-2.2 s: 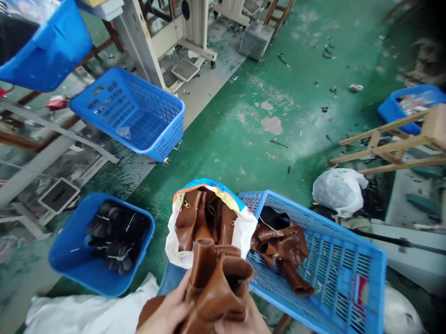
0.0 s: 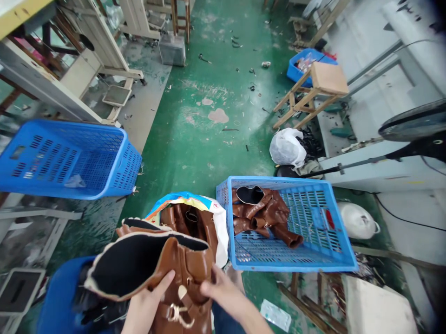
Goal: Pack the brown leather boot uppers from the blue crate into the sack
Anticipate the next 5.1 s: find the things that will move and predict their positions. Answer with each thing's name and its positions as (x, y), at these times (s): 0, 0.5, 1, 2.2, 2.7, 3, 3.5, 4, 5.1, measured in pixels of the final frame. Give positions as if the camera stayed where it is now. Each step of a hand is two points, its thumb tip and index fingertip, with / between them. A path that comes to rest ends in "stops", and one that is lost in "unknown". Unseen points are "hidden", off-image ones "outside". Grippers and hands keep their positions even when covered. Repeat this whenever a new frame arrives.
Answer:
brown leather boot upper: (139, 228) (173, 226) (173, 222) (176, 236) hidden hidden hidden hidden hidden
brown leather boot upper: (178, 278) (195, 238) (197, 232) (203, 233) hidden hidden hidden hidden (269, 222)
brown leather boot upper: (287, 235) (287, 235) (287, 235) (287, 235) (287, 235) (287, 235) (293, 234) (268, 241) (293, 229)
brown leather boot upper: (262, 225) (262, 225) (262, 225) (262, 225) (262, 225) (262, 225) (262, 225) (272, 222) (307, 263)
white woven sack with blue and orange rim: (188, 227) (187, 243) (182, 243) (173, 253) (172, 224) (165, 234) stops
left hand: (170, 272)/(165, 267) (184, 228)/(177, 221) (184, 221)/(172, 220) (203, 223)/(199, 213) unknown
right hand: (203, 273)/(196, 258) (227, 223)/(217, 204) (224, 227)/(222, 211) (218, 207)/(217, 209) (233, 219)/(225, 211) (290, 231)/(288, 225) (305, 234)/(305, 234) (292, 220)/(286, 211) (355, 225)/(328, 215)

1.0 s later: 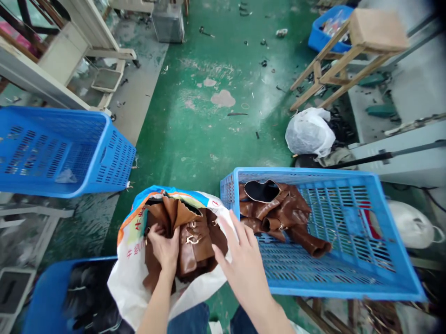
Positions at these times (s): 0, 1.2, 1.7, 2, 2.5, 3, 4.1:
brown leather boot upper: (159, 227) (161, 248) hidden hidden hidden hidden hidden
brown leather boot upper: (192, 239) (198, 243) hidden hidden hidden hidden (310, 252)
brown leather boot upper: (310, 241) (310, 241) (310, 241) (310, 241) (316, 239) (287, 251) (335, 246)
brown leather boot upper: (276, 226) (276, 226) (276, 226) (276, 226) (276, 226) (288, 224) (354, 296)
white woven sack with blue and orange rim: (171, 255) (166, 261) (166, 225) (158, 236) stops
left hand: (174, 227)/(159, 225) (198, 229)/(194, 215) unknown
right hand: (223, 244)/(221, 219) (215, 212)/(215, 214) (237, 235)/(225, 220) (320, 243)/(316, 234) (334, 242)/(333, 242) (319, 225)/(309, 213) outside/(402, 229)

